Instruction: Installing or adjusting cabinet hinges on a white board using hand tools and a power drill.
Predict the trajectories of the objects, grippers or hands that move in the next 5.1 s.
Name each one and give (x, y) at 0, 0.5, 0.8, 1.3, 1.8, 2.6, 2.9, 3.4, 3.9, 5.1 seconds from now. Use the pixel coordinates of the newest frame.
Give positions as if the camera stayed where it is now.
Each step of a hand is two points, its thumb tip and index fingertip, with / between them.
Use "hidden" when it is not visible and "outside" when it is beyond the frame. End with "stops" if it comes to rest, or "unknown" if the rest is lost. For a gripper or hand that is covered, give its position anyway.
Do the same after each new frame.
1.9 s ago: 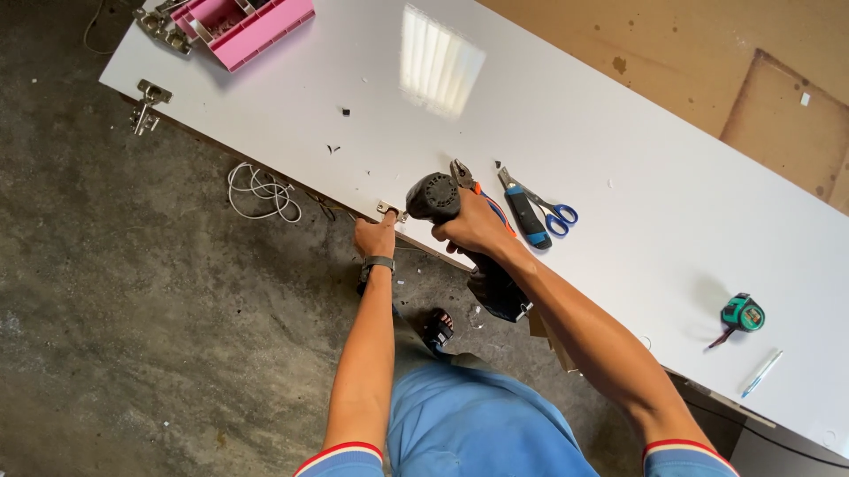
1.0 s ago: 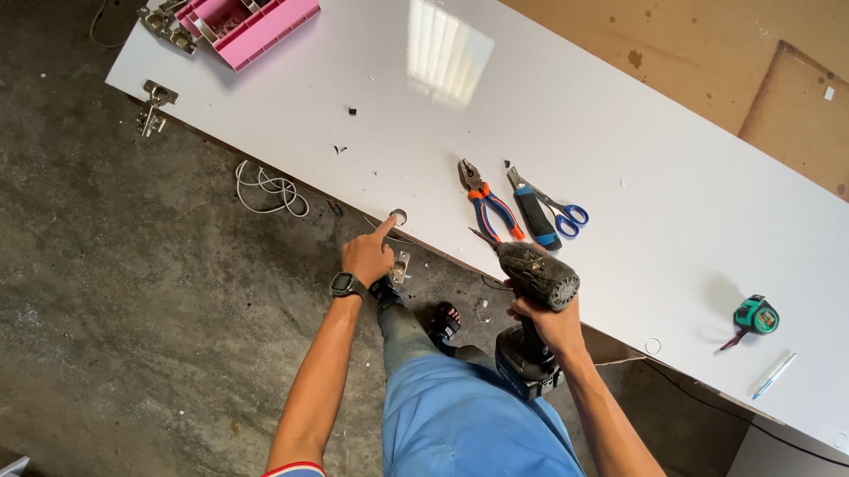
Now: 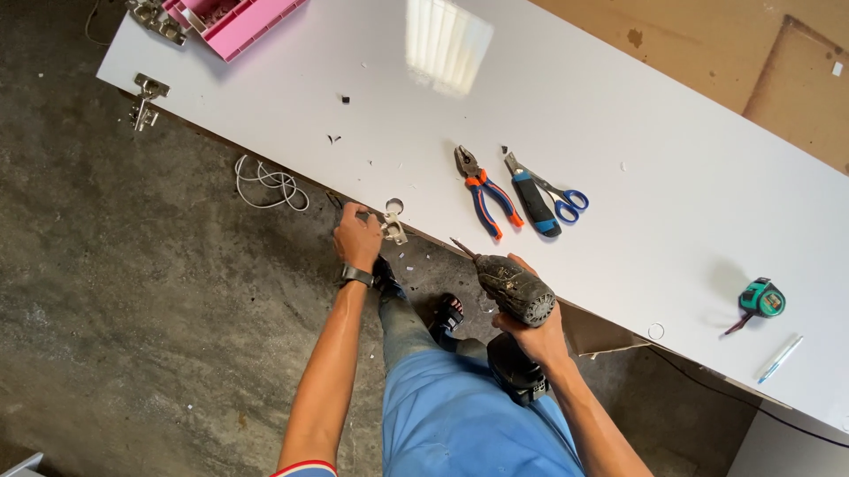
black cordless drill: (516, 306) (491, 298) (481, 295) (465, 275) (451, 272) (477, 248) (449, 215) (416, 224) (395, 280) (395, 238)
metal cabinet hinge: (391, 229) (388, 268) (369, 250) (354, 215) (356, 218) (378, 261) (355, 254) (376, 225) (370, 221) (368, 225)
left hand: (375, 221)/(371, 212) (393, 248)/(406, 233) (367, 228)/(383, 229) (345, 187)/(356, 194) (351, 192)/(353, 183) (356, 244)/(368, 250) (339, 246)/(346, 242) (365, 208)/(368, 238) (362, 204)/(358, 235) (359, 207)/(356, 238)
right hand: (496, 322)/(511, 265) (489, 298)/(469, 272) (473, 293)/(454, 275) (459, 267)/(442, 258) (449, 267)/(435, 258) (466, 252)/(457, 231) (438, 227)/(434, 215) (410, 245)/(405, 203) (395, 292)/(373, 238) (393, 250)/(394, 201)

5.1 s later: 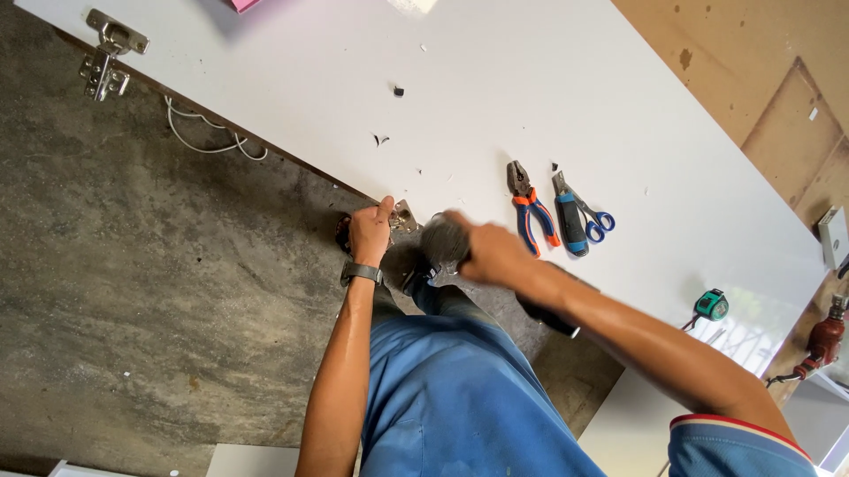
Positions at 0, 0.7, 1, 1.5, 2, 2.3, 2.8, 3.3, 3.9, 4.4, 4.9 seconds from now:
black cordless drill: (464, 254) (520, 270) (532, 288) (502, 238) (541, 277) (557, 301) (572, 310) (578, 313) (571, 319) (567, 322) (557, 329)
metal cabinet hinge: (401, 217) (423, 260) (405, 254) (429, 260) (416, 253) (400, 240) (393, 226) (369, 232) (391, 223) (391, 223) (323, 256)
left hand: (391, 197)/(384, 230) (410, 225)/(426, 218) (408, 227)/(428, 222) (424, 239)/(432, 213) (416, 220)/(415, 227) (400, 203)/(396, 212) (393, 198)/(389, 202) (348, 207)/(348, 208) (387, 188)/(384, 199) (385, 194)/(385, 192) (303, 257)/(317, 261)
right hand: (466, 270)/(457, 209) (507, 290)/(510, 248) (524, 303)/(540, 245) (501, 257)/(498, 240) (543, 303)/(537, 285) (561, 325)/(559, 287) (573, 336)/(584, 280) (582, 338)/(593, 282) (572, 347)/(585, 286) (569, 349)/(581, 289) (563, 352)/(571, 294)

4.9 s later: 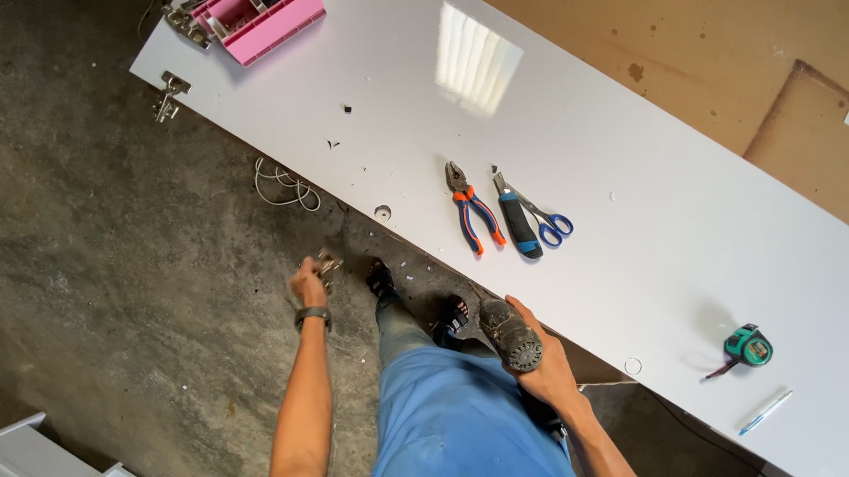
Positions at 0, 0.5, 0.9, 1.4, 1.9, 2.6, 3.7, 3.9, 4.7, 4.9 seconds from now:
black cordless drill: (515, 344) (512, 349) (506, 345) (506, 344) (501, 341) (460, 255) (545, 181) stops
metal cabinet hinge: (326, 266) (378, 247) (386, 240) (384, 242) (360, 260) (390, 270) (317, 337) (317, 374) (420, 458) (417, 453)
left hand: (308, 263)/(322, 270) (363, 214)/(365, 210) (383, 215)/(382, 219) (382, 220)/(381, 224) (350, 234)/(351, 235) (385, 239)/(391, 234) (304, 319)/(314, 317) (304, 358)/(310, 352) (403, 451)/(406, 448) (397, 446)/(398, 442)
right hand: (505, 361)/(513, 295) (500, 361)/(505, 298) (492, 353)/(500, 297) (492, 349)/(502, 293) (487, 344)/(494, 289) (436, 258)/(438, 230) (382, 223)/(383, 223) (397, 219)/(397, 226) (381, 230)/(385, 235) (379, 236)/(393, 236)

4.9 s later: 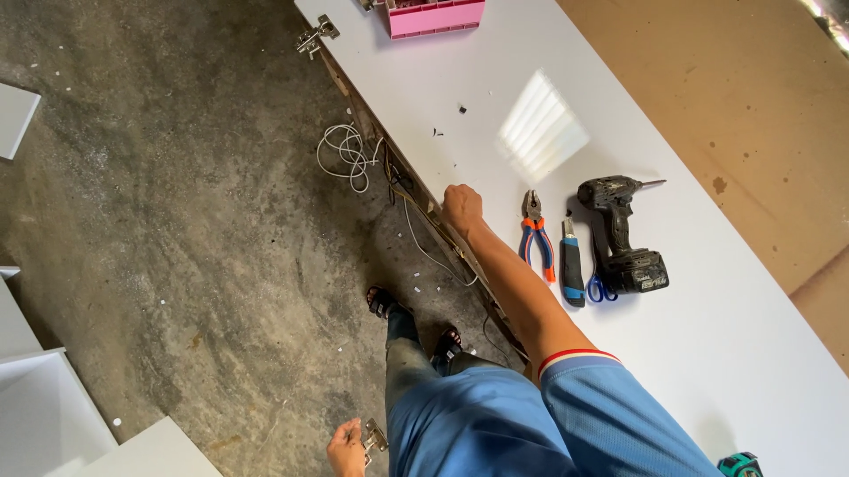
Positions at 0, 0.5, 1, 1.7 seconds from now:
metal cabinet hinge: (373, 439) (371, 433) (383, 327) (423, 231)
left hand: (356, 422)/(358, 419) (354, 422)/(352, 418) (366, 315)/(375, 324) (412, 221)/(419, 227)
right hand: (440, 209)/(453, 214) (459, 200)/(458, 208) (478, 318)/(478, 326) (483, 219)/(457, 198)

